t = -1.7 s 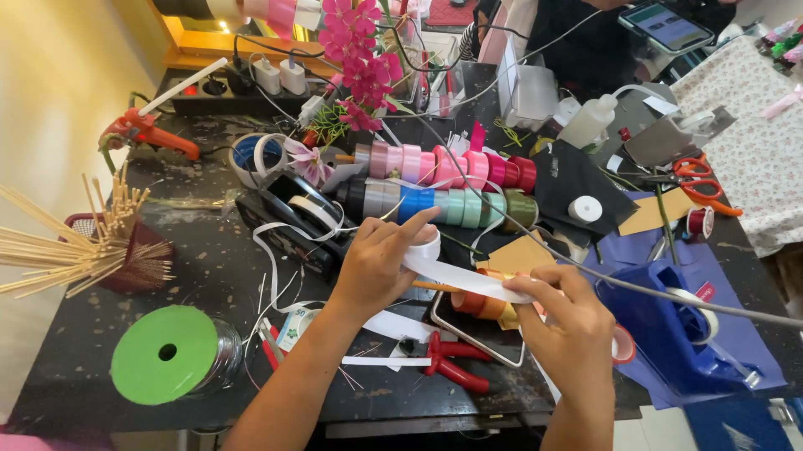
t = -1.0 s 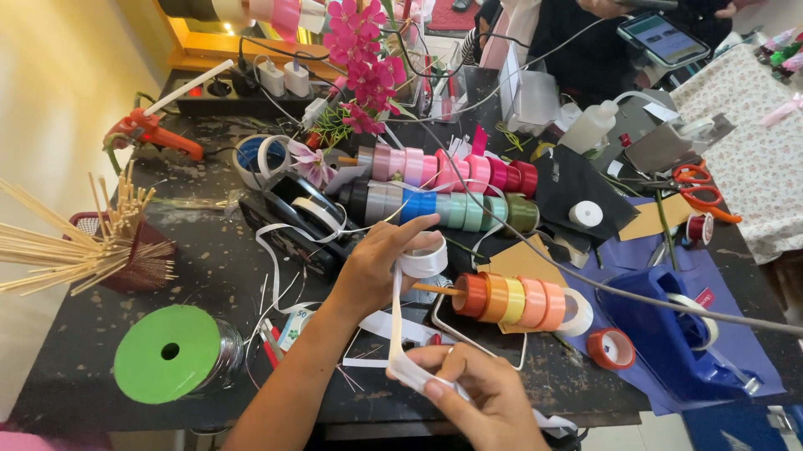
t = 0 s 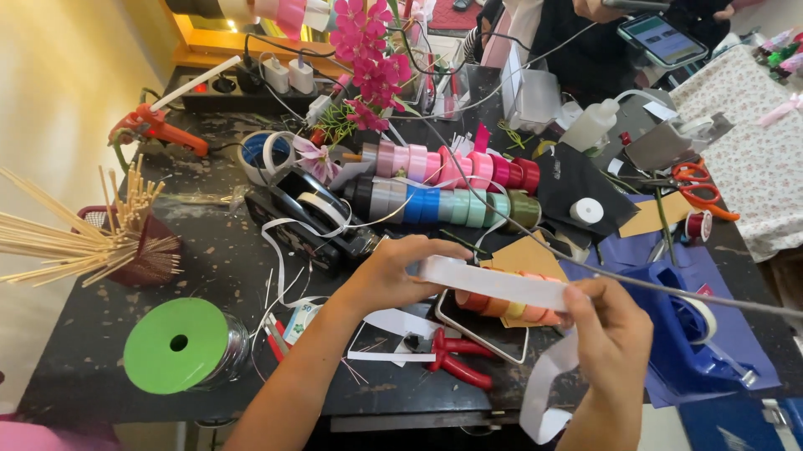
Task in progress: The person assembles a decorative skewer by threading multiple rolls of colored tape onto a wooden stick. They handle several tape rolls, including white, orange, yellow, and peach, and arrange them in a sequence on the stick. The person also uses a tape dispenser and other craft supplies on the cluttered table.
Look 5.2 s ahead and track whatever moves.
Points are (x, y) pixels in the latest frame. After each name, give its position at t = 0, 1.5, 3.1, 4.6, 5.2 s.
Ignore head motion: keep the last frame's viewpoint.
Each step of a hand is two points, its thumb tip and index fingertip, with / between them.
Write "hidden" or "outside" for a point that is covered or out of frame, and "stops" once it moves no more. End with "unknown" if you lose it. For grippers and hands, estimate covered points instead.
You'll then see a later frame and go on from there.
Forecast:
white satin ribbon roll: (430, 267) (433, 212) (439, 224) (452, 231) (453, 218)
left hand: (446, 285)/(465, 258) (419, 222)/(414, 202) (432, 237)/(423, 211) (442, 237)/(439, 225) (438, 234)/(432, 215)
right hand: (571, 289)/(567, 303) (441, 224)/(447, 201) unknown

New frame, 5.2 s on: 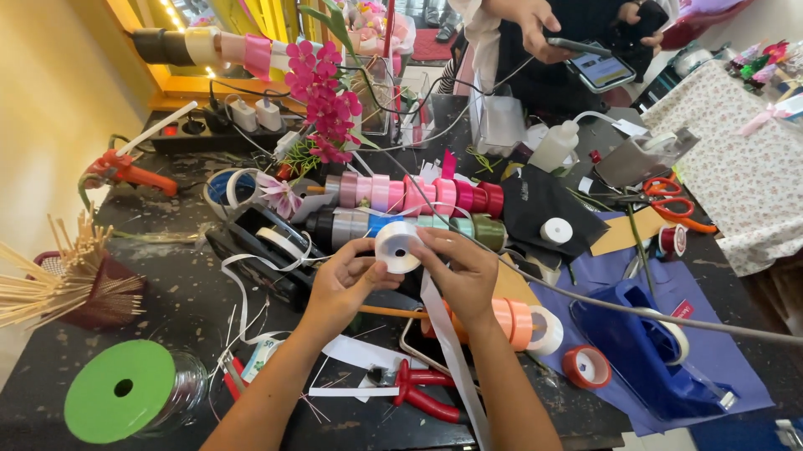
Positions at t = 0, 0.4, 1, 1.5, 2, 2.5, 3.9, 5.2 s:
white satin ribbon roll: (399, 247) (382, 259) (379, 254) (372, 258) (363, 256) (363, 252) (371, 259) (377, 255)
left hand: (384, 264)/(382, 244) (367, 258)/(373, 251) (380, 258)/(370, 223) (372, 258)/(373, 233) (366, 259)/(379, 233) (358, 254)/(372, 225) (351, 256)/(366, 235) (376, 257)/(376, 234)
right hand: (407, 253)/(417, 236) (388, 264)/(389, 245) (391, 260)/(390, 243) (400, 254)/(400, 241) (406, 268)/(393, 264) (397, 282)/(390, 264) (394, 252)/(395, 261) (386, 260)/(402, 272)

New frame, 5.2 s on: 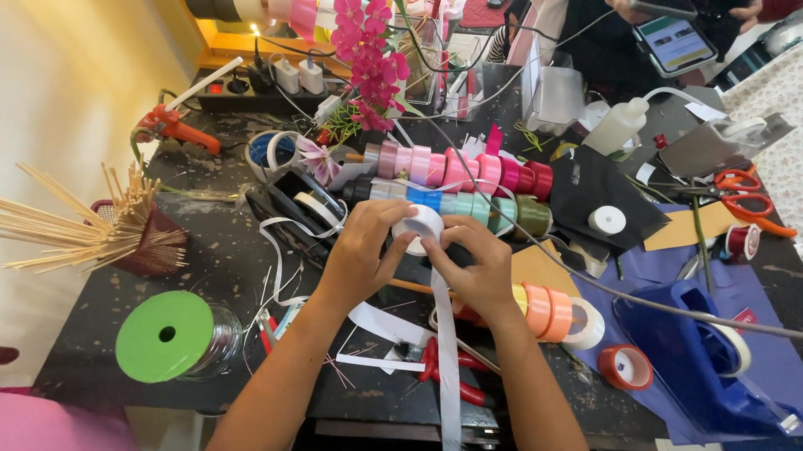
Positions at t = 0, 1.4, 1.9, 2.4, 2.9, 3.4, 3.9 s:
white satin ribbon roll: (417, 231) (398, 214) (390, 215) (396, 224) (401, 229) (414, 216) (418, 231)
left hand: (415, 233)/(417, 208) (377, 215)/(411, 202) (365, 216)/(408, 207) (380, 224)/(413, 225) (388, 227)/(421, 230) (405, 223)/(403, 196) (410, 237)/(430, 222)
right hand: (425, 237)/(441, 250) (425, 236)/(434, 221) (435, 244)/(427, 238) (440, 243)/(456, 246) (440, 237)/(435, 228) (435, 231)/(441, 208) (426, 240)/(436, 226)

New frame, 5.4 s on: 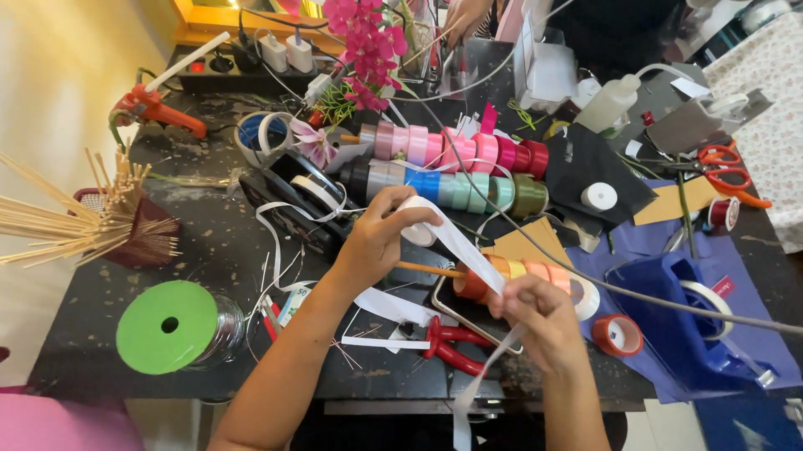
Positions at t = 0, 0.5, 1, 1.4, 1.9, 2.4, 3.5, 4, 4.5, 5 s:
white satin ribbon roll: (420, 222) (397, 204) (437, 238) (409, 203) (407, 196) (435, 215) (409, 213) (421, 220) (420, 207) (395, 199)
left hand: (399, 213)/(433, 217) (374, 193)/(409, 199) (419, 223)/(454, 237) (390, 198)/(422, 195) (399, 192)/(402, 173) (433, 227)/(429, 194) (390, 207)/(393, 190) (405, 211)/(408, 205) (402, 207)/(400, 199) (396, 204)/(412, 191)
right hand: (507, 298)/(505, 293) (560, 336)/(557, 330) (550, 381)/(548, 367) (417, 224)/(425, 206) (422, 203)/(427, 184) (439, 214)/(448, 204) (410, 234)/(424, 194) (429, 215)/(422, 193) (429, 221)/(440, 189) (445, 214)/(446, 193)

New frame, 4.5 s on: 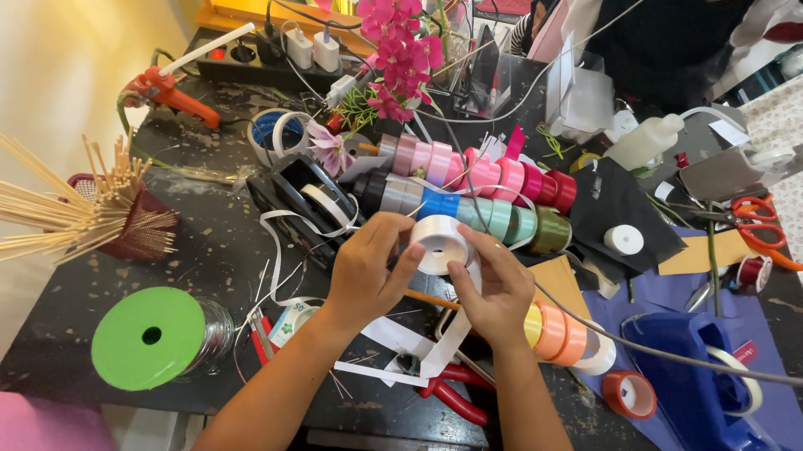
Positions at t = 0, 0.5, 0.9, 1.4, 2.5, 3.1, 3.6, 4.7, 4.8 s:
white satin ribbon roll: (439, 246) (412, 231) (422, 249) (424, 244) (314, 185) (428, 250) (435, 251) (437, 236) (439, 235)
left hand: (421, 244)/(418, 234) (413, 237)/(434, 228) (420, 249)/(442, 230) (421, 258)/(445, 239) (286, 179)/(299, 159) (418, 237)/(435, 211) (422, 251)/(431, 225) (410, 241)/(428, 224) (418, 244)/(429, 219)
right hand: (448, 261)/(464, 229) (465, 252)/(468, 230) (491, 252)/(478, 267) (463, 244)/(466, 250) (436, 284)/(432, 281) (432, 266)/(448, 226) (431, 261)/(443, 247) (441, 257)/(461, 233) (443, 255)/(461, 232)

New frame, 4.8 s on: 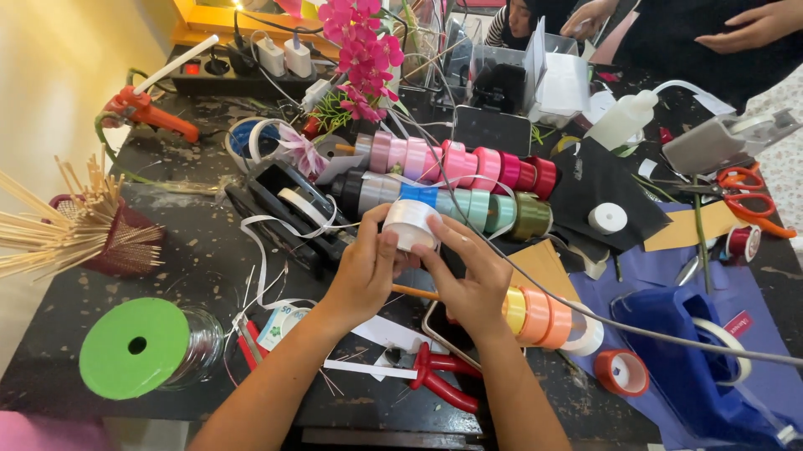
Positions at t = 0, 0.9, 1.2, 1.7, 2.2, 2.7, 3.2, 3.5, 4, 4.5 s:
white satin ribbon roll: (410, 225) (417, 224) (416, 239) (417, 229) (397, 244) (397, 256) (409, 262) (406, 262) (427, 277) (434, 292)
left hand: (391, 236)/(402, 212) (402, 235)/(402, 212) (401, 239)/(409, 217) (395, 234)/(409, 205) (397, 241)/(398, 229) (398, 266)/(399, 239) (412, 272)/(411, 242) (411, 273)/(408, 242) (431, 290)/(434, 256) (443, 316)/(443, 267)
right hand: (416, 245)/(429, 220) (425, 241)/(440, 223) (420, 248)/(430, 232) (417, 246)/(433, 239) (403, 263)/(424, 264) outside/(758, 450) (802, 424)/(796, 440) outside outside (458, 317)/(458, 315)

